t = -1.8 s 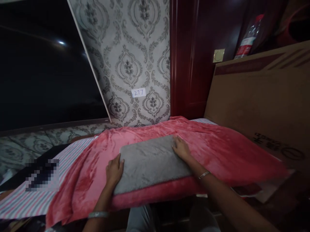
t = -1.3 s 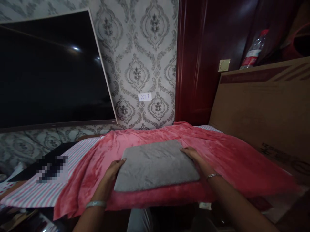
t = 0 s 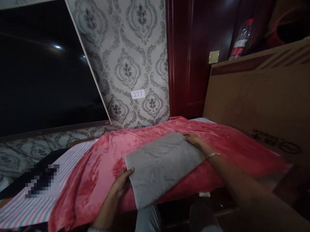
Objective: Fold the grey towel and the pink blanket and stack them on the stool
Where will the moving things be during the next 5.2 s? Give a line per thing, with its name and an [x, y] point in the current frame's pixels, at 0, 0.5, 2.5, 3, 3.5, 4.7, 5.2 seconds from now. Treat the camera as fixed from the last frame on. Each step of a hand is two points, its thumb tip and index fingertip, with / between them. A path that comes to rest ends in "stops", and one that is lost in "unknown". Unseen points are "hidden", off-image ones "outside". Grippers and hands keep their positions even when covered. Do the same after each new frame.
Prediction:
grey towel: [162, 165] [162, 164] outside hidden hidden hidden hidden
left hand: [136, 169]/[137, 166] [131, 150]/[132, 154] outside unknown
right hand: [183, 138]/[181, 134] [205, 154]/[203, 155] unknown

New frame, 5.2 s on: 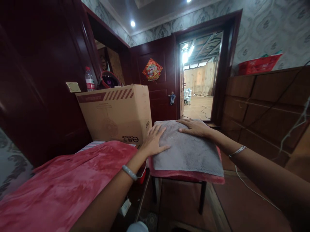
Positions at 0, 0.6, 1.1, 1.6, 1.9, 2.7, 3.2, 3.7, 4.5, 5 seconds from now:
pink blanket: [70, 184] [70, 184] [70, 184] [70, 184] [70, 184] hidden outside outside stops
left hand: [170, 147]/[167, 128] [82, 198]/[85, 180] outside outside outside unknown
right hand: [178, 130]/[174, 121] [160, 141]/[154, 128] outside outside outside outside outside outside outside outside

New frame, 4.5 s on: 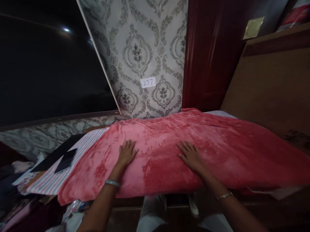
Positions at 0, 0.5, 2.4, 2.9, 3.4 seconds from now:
pink blanket: [165, 151] [165, 151] hidden hidden [175, 140]
left hand: [136, 150]/[134, 142] [150, 142]/[147, 136] [163, 141]/[163, 135] stops

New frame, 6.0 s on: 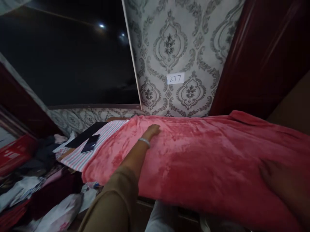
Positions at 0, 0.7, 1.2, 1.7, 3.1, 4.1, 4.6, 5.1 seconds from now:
pink blanket: [194, 155] [185, 153] [181, 152] [181, 148] [187, 149] [185, 149] [184, 152] [182, 153]
left hand: [159, 132]/[158, 129] [163, 134]/[163, 134] [162, 130]/[163, 131] [160, 127]/[162, 130] [150, 135]/[151, 132] [127, 139]/[128, 135] [127, 135]/[129, 136] [125, 129]/[125, 130]
right hand: [261, 165]/[255, 161] [199, 135]/[196, 134] [198, 134]/[196, 135] [198, 131]/[197, 132] [197, 134]/[201, 138] [192, 138]/[194, 139] [194, 135]/[193, 136] [193, 138]/[193, 135]

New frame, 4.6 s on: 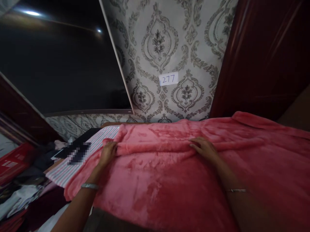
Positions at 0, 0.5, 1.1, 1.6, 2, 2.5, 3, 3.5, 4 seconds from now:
pink blanket: [179, 164] [178, 165] [177, 164] [179, 165] [176, 166] [183, 177] [189, 178] [177, 197] [183, 164]
left hand: [117, 145]/[119, 145] [113, 139]/[114, 140] [115, 140]/[116, 141] [116, 147]/[117, 146] [107, 143]/[110, 141] [86, 140]/[90, 136] unknown
right hand: [191, 143]/[190, 144] [190, 147]/[190, 144] [195, 144]/[196, 145] [198, 154]/[200, 154] [200, 151]/[203, 152] [214, 162]/[209, 158] [233, 161]/[225, 148] outside/[295, 138] unknown

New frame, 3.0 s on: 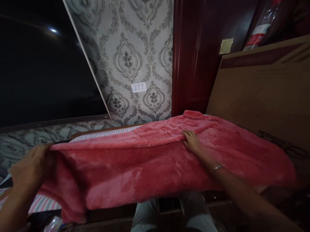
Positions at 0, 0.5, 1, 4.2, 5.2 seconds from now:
pink blanket: [162, 161] [151, 162] [155, 149] [160, 145] [162, 152]
right hand: [185, 140]/[180, 133] [206, 120]/[202, 119] unknown

